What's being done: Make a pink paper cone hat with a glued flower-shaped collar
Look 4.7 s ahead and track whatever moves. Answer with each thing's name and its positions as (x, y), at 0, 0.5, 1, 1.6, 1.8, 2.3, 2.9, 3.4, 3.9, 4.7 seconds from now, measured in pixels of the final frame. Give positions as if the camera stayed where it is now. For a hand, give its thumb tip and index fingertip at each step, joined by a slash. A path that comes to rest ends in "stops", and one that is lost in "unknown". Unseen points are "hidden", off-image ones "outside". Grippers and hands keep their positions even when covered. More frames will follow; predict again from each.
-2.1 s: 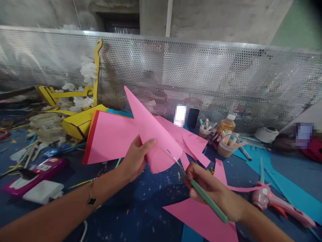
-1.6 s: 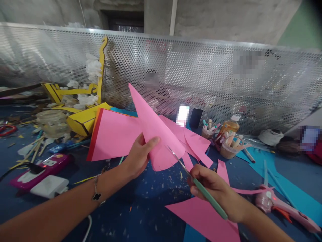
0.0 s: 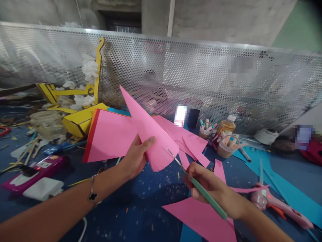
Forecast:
right hand: (190, 189)/(195, 185) (187, 191)/(194, 187) (186, 187)/(195, 189) (186, 187)/(197, 189) (185, 186)/(198, 189) (184, 191)/(194, 188) (189, 191)/(195, 189) (187, 191)/(198, 191) (186, 190)/(200, 190) (190, 193)/(195, 188)

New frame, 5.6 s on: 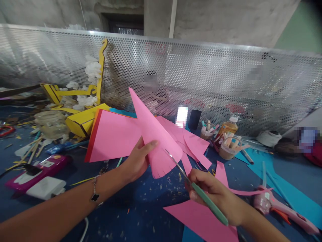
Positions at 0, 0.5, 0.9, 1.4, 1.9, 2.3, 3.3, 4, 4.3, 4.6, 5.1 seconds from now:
right hand: (187, 191)/(198, 193) (186, 192)/(198, 193) (182, 192)/(196, 192) (185, 195)/(193, 191) (189, 194)/(193, 193) (188, 194)/(197, 194) (183, 198)/(208, 200) (187, 195)/(198, 196) (187, 194)/(197, 198) (187, 192)/(200, 200) (183, 198)/(208, 204)

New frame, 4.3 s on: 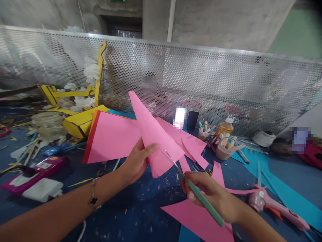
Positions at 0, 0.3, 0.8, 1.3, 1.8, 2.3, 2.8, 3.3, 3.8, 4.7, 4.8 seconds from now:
pink paper cone: (154, 137) (154, 137) (154, 137) (154, 137) (150, 135) (147, 135) (149, 137) (150, 136) (152, 138) stops
green-handled scissors: (191, 185) (191, 185) (189, 184) (188, 185) (184, 177) (187, 177) (186, 177) (186, 178) (185, 180) (185, 177) (184, 177)
left hand: (159, 142)/(158, 136) (159, 143)/(158, 137) (158, 143)/(158, 137) (158, 142)/(158, 136) (157, 142)/(158, 135) (154, 139)/(154, 138) (157, 144)/(158, 135) (158, 146)/(159, 139) stops
right hand: (184, 193)/(193, 197) (183, 192)/(197, 199) (180, 197)/(204, 203) (178, 196)/(203, 202) (181, 187)/(190, 195) (182, 190)/(193, 191) (180, 191)/(190, 194) (180, 189)/(193, 195) (180, 187)/(193, 199) (181, 188)/(193, 194) (180, 191)/(191, 191)

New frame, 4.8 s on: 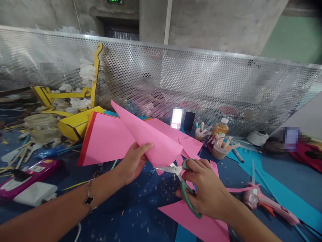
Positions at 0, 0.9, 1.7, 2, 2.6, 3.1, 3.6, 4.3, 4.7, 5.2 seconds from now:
pink paper cone: (150, 139) (150, 139) (148, 138) (149, 138) (147, 136) (149, 139) (148, 138) (148, 137) (146, 139) (143, 137)
green-handled scissors: (181, 177) (184, 179) (182, 178) (182, 178) (186, 175) (185, 177) (185, 179) (185, 176) (185, 171) (188, 170)
left hand: (154, 143)/(156, 141) (155, 144)/(157, 140) (154, 143)/(156, 138) (154, 144)/(157, 137) (153, 141)/(155, 134) (155, 145)/(157, 138) (155, 145)/(157, 139) (153, 145)/(156, 139) (154, 143)/(155, 140) (145, 135)/(143, 130)
right hand: (177, 191)/(188, 191) (178, 191)/(193, 197) (179, 187)/(193, 198) (179, 185)/(192, 196) (180, 193)/(191, 192) (180, 189)/(194, 195) (181, 187)/(197, 196) (179, 185)/(195, 196) (181, 191)/(188, 186) (197, 181)/(194, 177)

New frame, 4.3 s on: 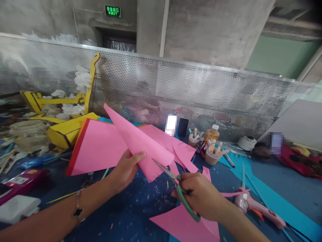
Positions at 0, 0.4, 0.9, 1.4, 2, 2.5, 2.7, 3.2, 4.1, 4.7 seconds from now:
pink paper cone: (141, 145) (139, 146) (136, 144) (151, 161) (153, 160) (153, 160) (155, 161) (152, 158) (153, 161) (156, 162)
green-handled scissors: (178, 184) (178, 178) (181, 177) hidden hidden (182, 201) stops
left hand: (146, 152)/(149, 146) (146, 150)/(148, 147) (138, 142)/(137, 138) (154, 155)/(155, 152) (155, 162)/(153, 152) (162, 176)/(155, 156) (163, 181)/(157, 158) (159, 167)/(154, 154) (157, 169)/(158, 156) (159, 181)/(162, 160)
right hand: (171, 193)/(187, 204) (173, 200)/(181, 194) (190, 188)/(187, 184) (175, 183)/(169, 178) (178, 183)/(169, 186) (172, 189)/(167, 195) (170, 192)/(167, 198) (167, 205)/(169, 174) (165, 210)/(166, 182) (171, 193)/(169, 193)

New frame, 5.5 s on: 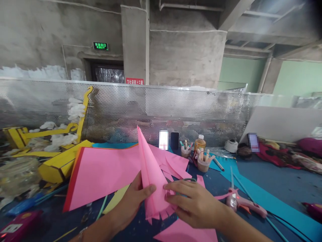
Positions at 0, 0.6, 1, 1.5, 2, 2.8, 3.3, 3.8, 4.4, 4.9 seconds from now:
pink paper cone: (152, 178) (153, 172) (153, 171) (152, 172) (149, 172) (152, 174) (149, 175) (149, 177) (151, 171) (148, 170)
left hand: (157, 184)/(157, 173) (157, 189)/(156, 172) (157, 192)/(158, 172) (160, 195)/(158, 172) (154, 181)/(156, 171) (157, 188)/(159, 173) (157, 192)/(159, 179) (156, 190)/(158, 176) (159, 192)/(156, 170) (160, 188)/(152, 171)
right hand: (177, 205)/(165, 202) (174, 202)/(172, 206) (169, 203)/(171, 206) (168, 205)/(167, 200) (170, 204)/(168, 198) (169, 215)/(166, 200) (169, 208)/(166, 211) (168, 215)/(162, 201) (169, 213)/(166, 213) (165, 213)/(164, 214)

